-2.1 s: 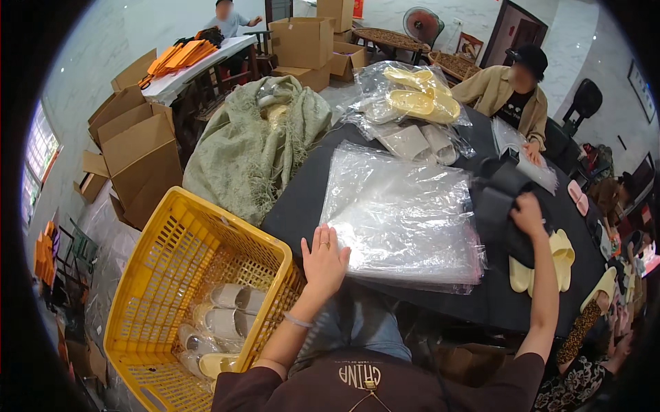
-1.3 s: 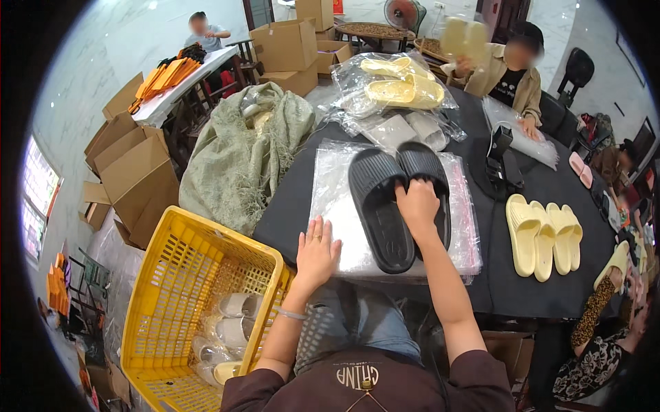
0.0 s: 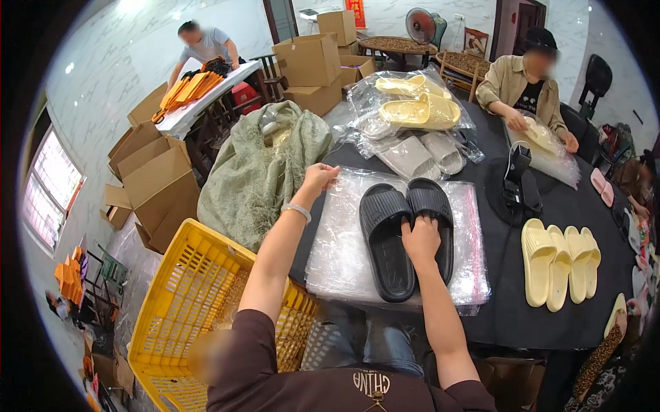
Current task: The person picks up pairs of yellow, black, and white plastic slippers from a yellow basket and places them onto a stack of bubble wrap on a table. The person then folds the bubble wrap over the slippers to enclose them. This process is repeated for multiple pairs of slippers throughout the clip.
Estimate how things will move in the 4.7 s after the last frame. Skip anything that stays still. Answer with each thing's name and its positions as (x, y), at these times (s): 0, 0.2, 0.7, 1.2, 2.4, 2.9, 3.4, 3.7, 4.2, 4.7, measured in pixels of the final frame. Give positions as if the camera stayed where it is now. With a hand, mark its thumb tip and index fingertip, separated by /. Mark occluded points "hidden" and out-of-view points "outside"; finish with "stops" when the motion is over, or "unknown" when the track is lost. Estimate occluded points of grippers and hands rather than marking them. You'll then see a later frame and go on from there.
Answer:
pair of black slippers: (406, 235) (407, 235) (408, 236) (335, 235) (452, 237) (452, 237) (353, 233) (374, 233) (440, 233) (446, 235)
left hand: (340, 169)/(334, 172) (340, 179)/(333, 176) (344, 215)/(334, 195) (336, 233)/(340, 220) (369, 231)/(363, 207) (345, 247)/(332, 228) (342, 253)/(335, 235) (344, 252)/(332, 231) stops
right hand: (406, 220)/(417, 222) (406, 220)/(416, 222) (407, 219)/(417, 221) (325, 217)/(339, 220) (453, 221)/(462, 226) (453, 222)/(463, 226) (346, 216)/(362, 214) (368, 218)/(379, 216) (440, 215)/(451, 218) (447, 217)/(458, 219)

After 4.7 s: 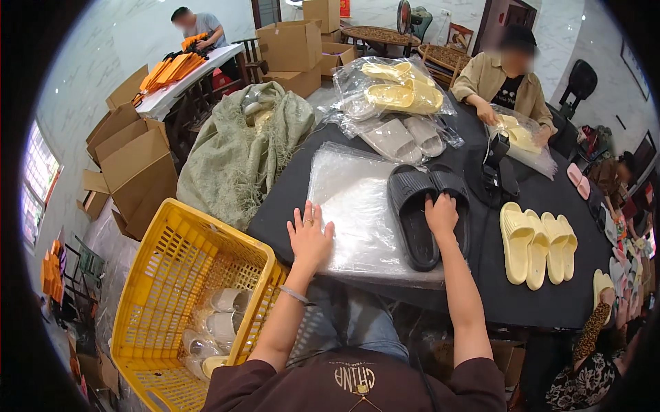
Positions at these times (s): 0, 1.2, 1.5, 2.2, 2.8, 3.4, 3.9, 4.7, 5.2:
pair of black slippers: (428, 214) (429, 209) (360, 205) (404, 209) (410, 207) (410, 207) (409, 205) (372, 206) (427, 210)
left hand: (331, 225)/(316, 207) (346, 179)/(328, 165) (321, 178)/(339, 167) (341, 174)/(323, 155) (354, 175)/(353, 162) (341, 180)/(330, 165) unknown
right hand: (428, 197)/(439, 200) (432, 193)/(442, 196) (359, 182)/(373, 184) (402, 201)/(419, 192) (332, 182)/(340, 165) (381, 211)/(392, 190) (405, 203)/(425, 188) (366, 196)/(382, 197) (432, 196)/(444, 202)

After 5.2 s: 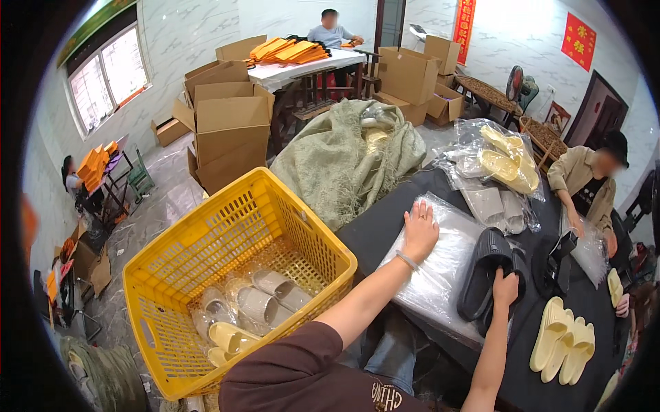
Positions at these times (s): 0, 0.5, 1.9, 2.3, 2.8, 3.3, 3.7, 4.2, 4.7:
right hand: (501, 268)/(508, 276) (499, 269)/(508, 276) (499, 271)/(509, 276) (499, 271)/(508, 277) (507, 268)/(513, 273) (493, 278)/(500, 282) stops

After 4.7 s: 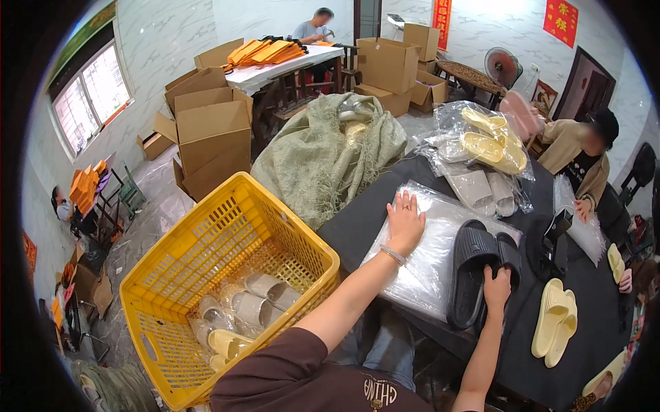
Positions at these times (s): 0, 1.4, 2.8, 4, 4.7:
pair of black slippers: (484, 273) (458, 267) (574, 316) stops
right hand: (488, 267)/(498, 271) (466, 260)/(474, 264) (590, 312)/(590, 321) (453, 235)/(450, 232) (463, 237)/(461, 233)

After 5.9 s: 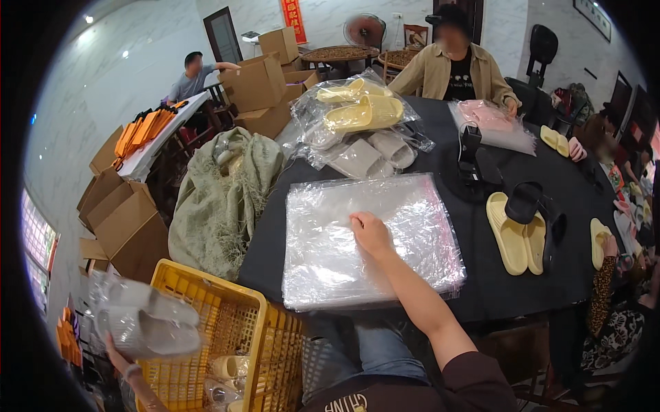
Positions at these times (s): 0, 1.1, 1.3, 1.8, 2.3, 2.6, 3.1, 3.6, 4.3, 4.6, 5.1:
pair of grey-white slippers: (146, 319) (358, 201) (364, 217) (351, 232) (355, 232) stops
clear plastic slipper bag: (140, 316) (350, 201) (356, 217) (347, 232) (351, 231) (349, 230) (351, 233) (357, 231) stops
left hand: (106, 335)/(114, 328) (294, 238)/(303, 228) (306, 247)/(309, 240) (279, 267)/(274, 268) (286, 275)/(287, 272) (298, 282)/(264, 264) (292, 278)/(282, 267) (301, 278)/(299, 272) stops
right hand: (355, 219)/(352, 218) (440, 182)/(413, 173) (433, 181)/(416, 181) (416, 189)/(407, 204) (401, 211)/(397, 203) (415, 199)/(409, 193) (446, 179)/(446, 178) (453, 182)/(450, 185) (442, 179)/(434, 177) (454, 190)/(456, 185) (393, 213)/(389, 206)

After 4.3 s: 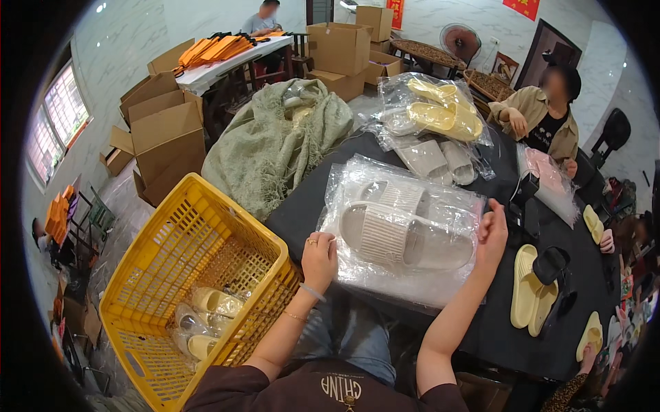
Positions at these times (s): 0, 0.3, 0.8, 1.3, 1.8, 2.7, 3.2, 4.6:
pair of grey-white slippers: (405, 226) (405, 226) (405, 226) (397, 226) (416, 222) (423, 236) (543, 208) (426, 236)
left hand: (334, 242)/(332, 238) (334, 243)/(333, 239) (335, 243)/(333, 238) (336, 243)/(334, 239) (337, 243)/(335, 229) (361, 251)/(351, 222) (369, 257)/(362, 228) (349, 167)/(347, 173)
right hand: (498, 210)/(492, 205) (499, 225)/(504, 221) (443, 221)/(441, 213) (405, 232)/(405, 215) (430, 226)/(427, 212) (435, 239)/(431, 229) (557, 217)/(559, 210) (424, 217)/(431, 217)

